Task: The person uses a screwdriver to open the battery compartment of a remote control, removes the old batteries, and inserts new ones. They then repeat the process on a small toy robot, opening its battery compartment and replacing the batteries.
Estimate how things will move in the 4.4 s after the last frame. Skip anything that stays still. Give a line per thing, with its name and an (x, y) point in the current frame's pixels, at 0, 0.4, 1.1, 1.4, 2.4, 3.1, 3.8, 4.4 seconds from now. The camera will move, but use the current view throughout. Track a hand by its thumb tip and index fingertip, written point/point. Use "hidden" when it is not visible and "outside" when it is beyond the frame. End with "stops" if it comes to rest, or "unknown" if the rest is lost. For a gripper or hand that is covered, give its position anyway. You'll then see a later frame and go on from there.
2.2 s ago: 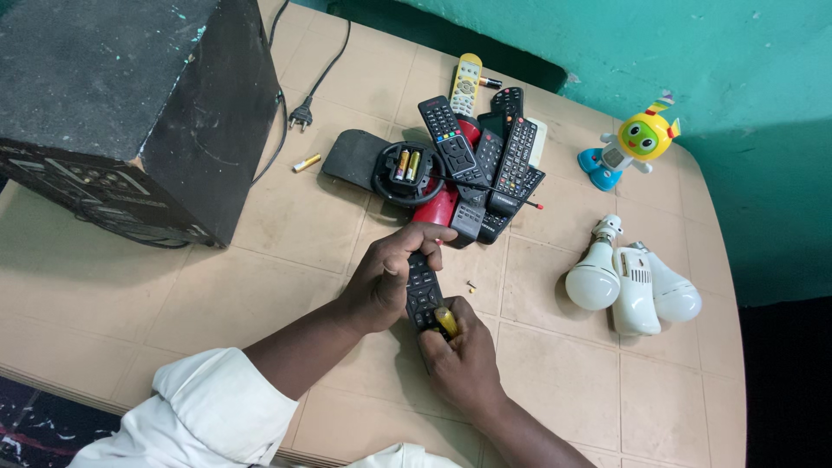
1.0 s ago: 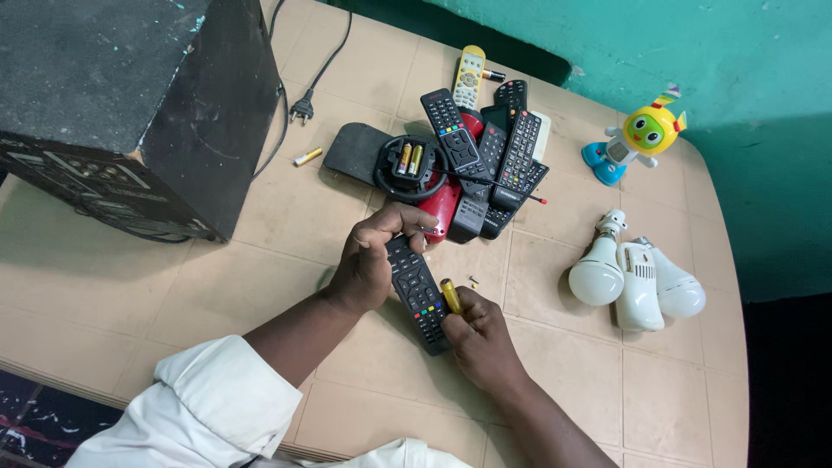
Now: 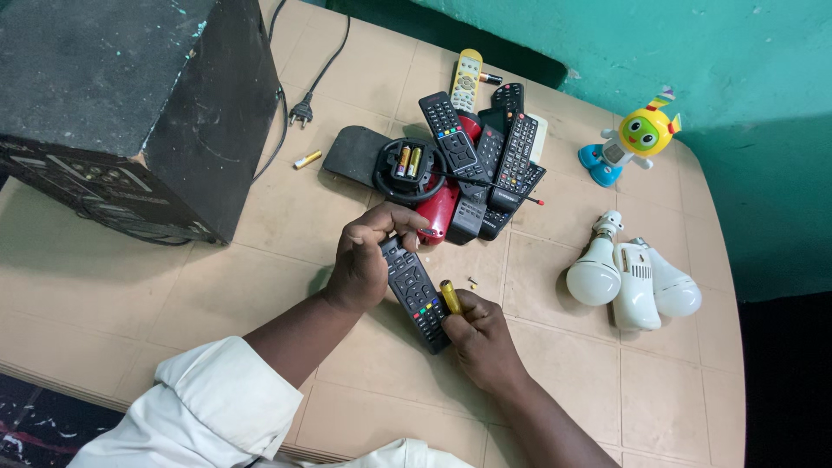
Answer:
black remote with coloured buttons: (417, 294) (421, 287) (532, 235) (598, 219) (651, 196) (639, 200) stops
yellow-handled screwdriver: (451, 299) (449, 293) (530, 269) (580, 257) (721, 289) (718, 284) (661, 166) (676, 160)
left hand: (357, 239)/(422, 227) (374, 226)/(408, 203) (508, 303)/(486, 218) (550, 280)/(535, 200) (594, 203)/(608, 171) (576, 229)/(578, 212) (504, 334)/(504, 297) (479, 290)/(484, 282)
right hand: (447, 321)/(431, 316) (444, 313)/(430, 303) (510, 274)/(505, 252) (559, 254)/(559, 234) (712, 280)/(701, 287) (712, 277)/(711, 280) (641, 164)/(668, 156) (661, 151)/(657, 157)

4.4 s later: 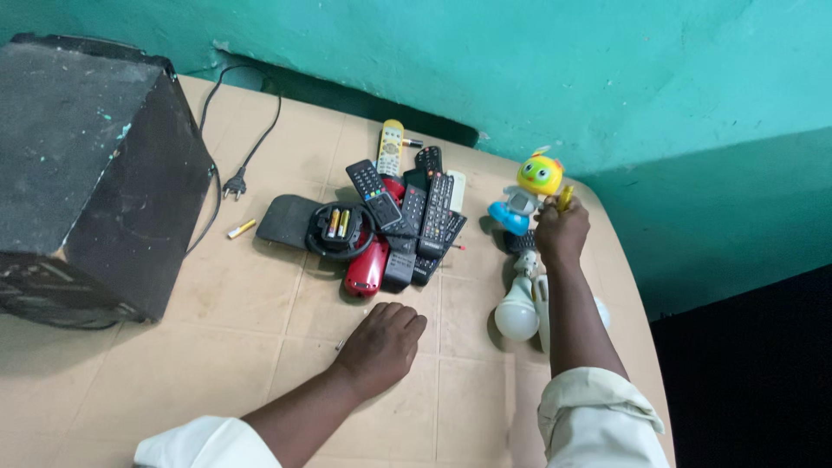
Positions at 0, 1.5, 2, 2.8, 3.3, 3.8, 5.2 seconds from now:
yellow-handled screwdriver: (564, 200) (438, 330) (421, 335) (440, 318) (486, 377) (473, 376) (473, 374)
yellow and blue toy robot: (526, 194) (374, 295) (377, 291) (380, 298) (380, 299) (385, 306) (400, 321)
left hand: (410, 339)/(415, 330) (378, 315)/(380, 290) (349, 292)/(377, 287) (388, 343)/(382, 294) (366, 324)/(371, 289) (348, 316)/(376, 298) (385, 338)/(388, 316)
right hand: (551, 194)/(550, 198) (416, 323)/(414, 312) (403, 340)/(408, 309) (430, 320)/(417, 317) (496, 388)/(463, 353) (473, 383)/(457, 348) (445, 347)/(451, 340)

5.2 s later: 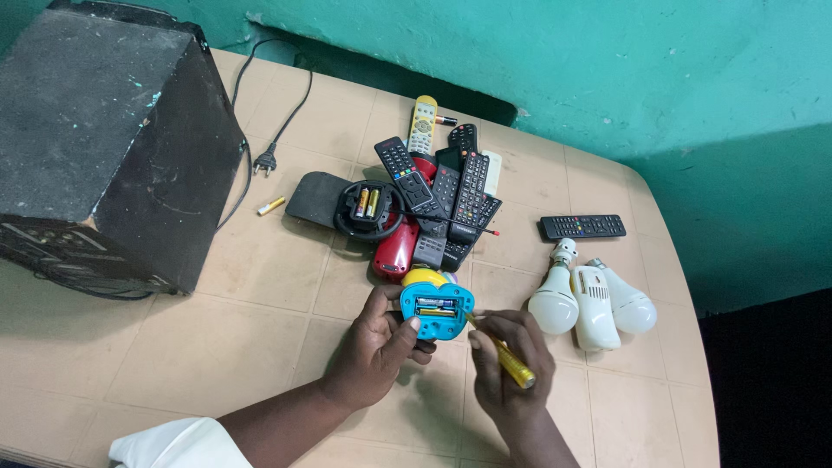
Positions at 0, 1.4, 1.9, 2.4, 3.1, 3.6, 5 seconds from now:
yellow-handled screwdriver: (508, 360) (503, 357) (375, 436) (485, 296) (549, 364) (519, 328) (519, 357)
yellow and blue toy robot: (433, 303) (431, 303) (418, 296) (394, 282) (436, 317) (431, 306) (431, 309)
silver and blue battery: (435, 302) (437, 280) stops
gold battery: (437, 312) (435, 314) (417, 300) (397, 287) (440, 323) (433, 314) (436, 317)
left hand: (417, 318)/(420, 297) (415, 319)/(421, 290) (395, 303)/(404, 278) (371, 296)/(379, 271) (420, 335)/(422, 293) (416, 331)/(413, 287) (419, 333)/(416, 289)
right hand: (480, 331)/(486, 325) (467, 332)/(470, 330) (392, 445)/(376, 421) (475, 304)/(475, 298) (573, 386)/(545, 349) (510, 343)/(524, 347) (508, 367)/(503, 334)

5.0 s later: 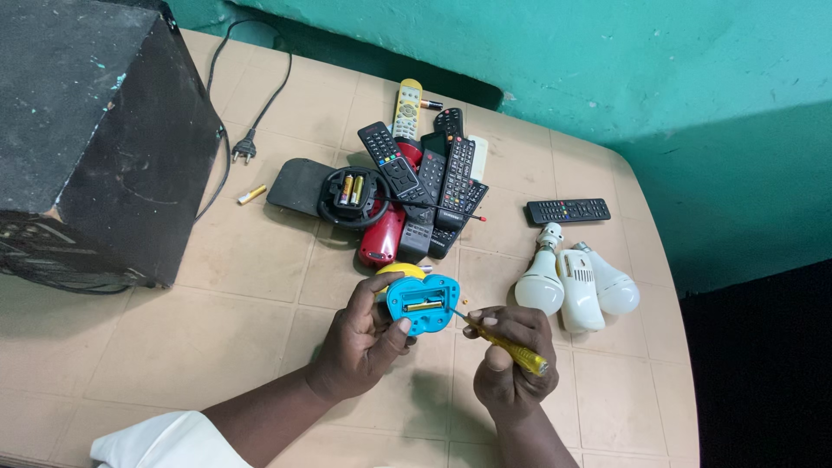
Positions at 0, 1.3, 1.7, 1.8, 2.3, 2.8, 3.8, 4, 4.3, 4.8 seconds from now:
yellow-handled screwdriver: (507, 346) (506, 298) (540, 329) (507, 345) (498, 326) (470, 286) (440, 270) (522, 289) (519, 325) (501, 338)
yellow and blue toy robot: (419, 299) (413, 296) (418, 300) (418, 300) (415, 300) (379, 276) (390, 276) (390, 275) (403, 289) (414, 297)
gold battery: (424, 307) (415, 304) (422, 309) (423, 309) (451, 303) (436, 269) stops
left hand: (406, 323)/(402, 279) (398, 315)/(397, 274) (404, 321)/(403, 278) (403, 321)/(401, 278) (395, 314)/(394, 266) (355, 292)/(352, 245) (366, 289)/(371, 249) (369, 290)/(370, 248) (384, 304)/(380, 256) (396, 315)/(391, 264)
right hand: (496, 356)/(491, 323) (543, 294)/(510, 287) (515, 318)/(510, 307) (468, 324)/(473, 315) (468, 305)/(472, 301) (452, 294)/(462, 269) (430, 252)/(429, 225) (509, 273)/(498, 257) (503, 316)/(500, 298) (474, 327)/(474, 305)

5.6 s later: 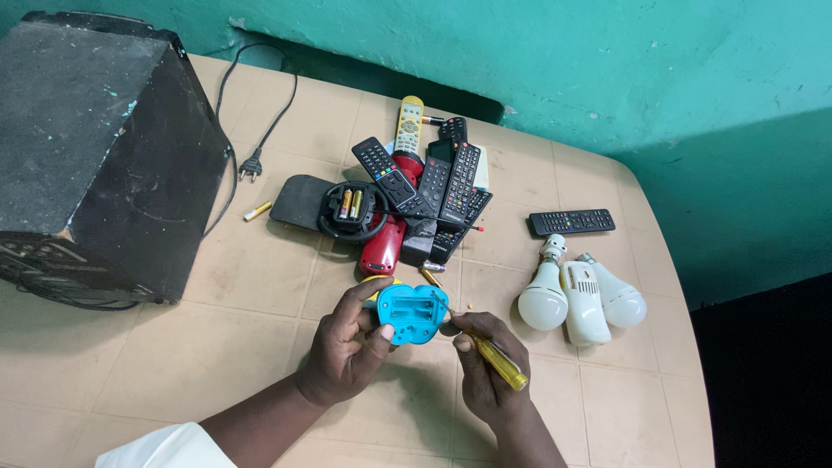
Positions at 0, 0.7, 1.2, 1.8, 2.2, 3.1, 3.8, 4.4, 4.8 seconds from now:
yellow-handled screwdriver: (494, 356) (489, 343) (493, 343) (485, 349) (496, 315) (501, 333) (493, 328) (485, 316) (475, 359)
yellow and blue toy robot: (410, 311) (406, 306) (414, 309) (404, 329) (412, 352) (412, 343) (410, 334) stops
left hand: (390, 328)/(387, 278) (388, 321)/(386, 274) (390, 346)/(389, 272) (403, 365)/(405, 302) (412, 379)/(413, 323) (409, 378)/(412, 312) (413, 366)/(406, 304) stops
right hand: (460, 336)/(457, 319) (461, 327)/(452, 310) (466, 325)/(456, 307) (458, 334)/(451, 321) (466, 324)/(461, 314) (469, 334)/(536, 315) (459, 325)/(473, 313) (446, 311)/(464, 304) (445, 359)/(454, 341)

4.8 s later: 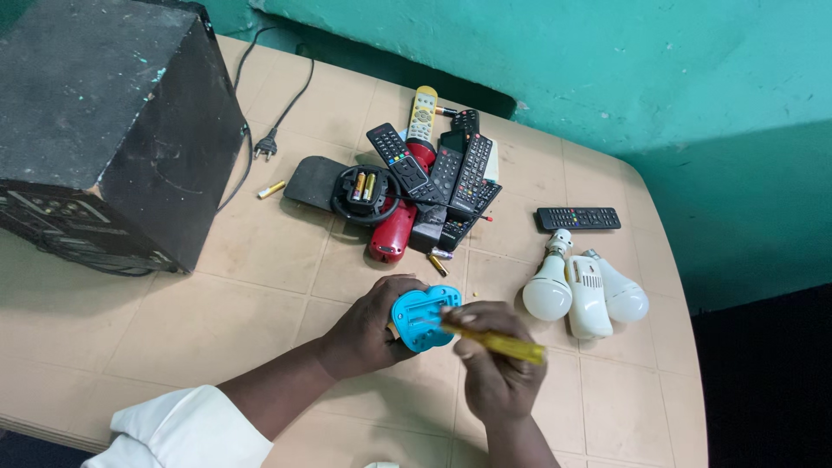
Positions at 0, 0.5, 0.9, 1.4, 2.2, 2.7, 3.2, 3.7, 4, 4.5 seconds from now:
yellow-handled screwdriver: (491, 341) (468, 348) (449, 297) (415, 232) (407, 242) (412, 244) (405, 240) (394, 255) (406, 241) (408, 233)
yellow and blue toy robot: (424, 316) (424, 311) (411, 304) (389, 272) (409, 277) (415, 276) (409, 277) (407, 279) (413, 272) (402, 283)
left hand: (425, 347)/(423, 286) (423, 345)/(417, 281) (423, 337)/(414, 275) (415, 298)/(400, 234) (393, 267)/(411, 254) (396, 264)/(411, 238) (397, 264)/(413, 240) (396, 261)/(405, 236) (395, 264)/(403, 253) (395, 259)/(411, 237)
right hand: (461, 340)/(471, 322) (430, 343)/(440, 323) (409, 302)/(422, 291) (386, 252)/(396, 243) (391, 262)/(406, 206) (428, 248)/(429, 215) (412, 245)/(417, 207) (389, 265)/(384, 225) (388, 247)/(398, 225) (395, 234)/(397, 214)

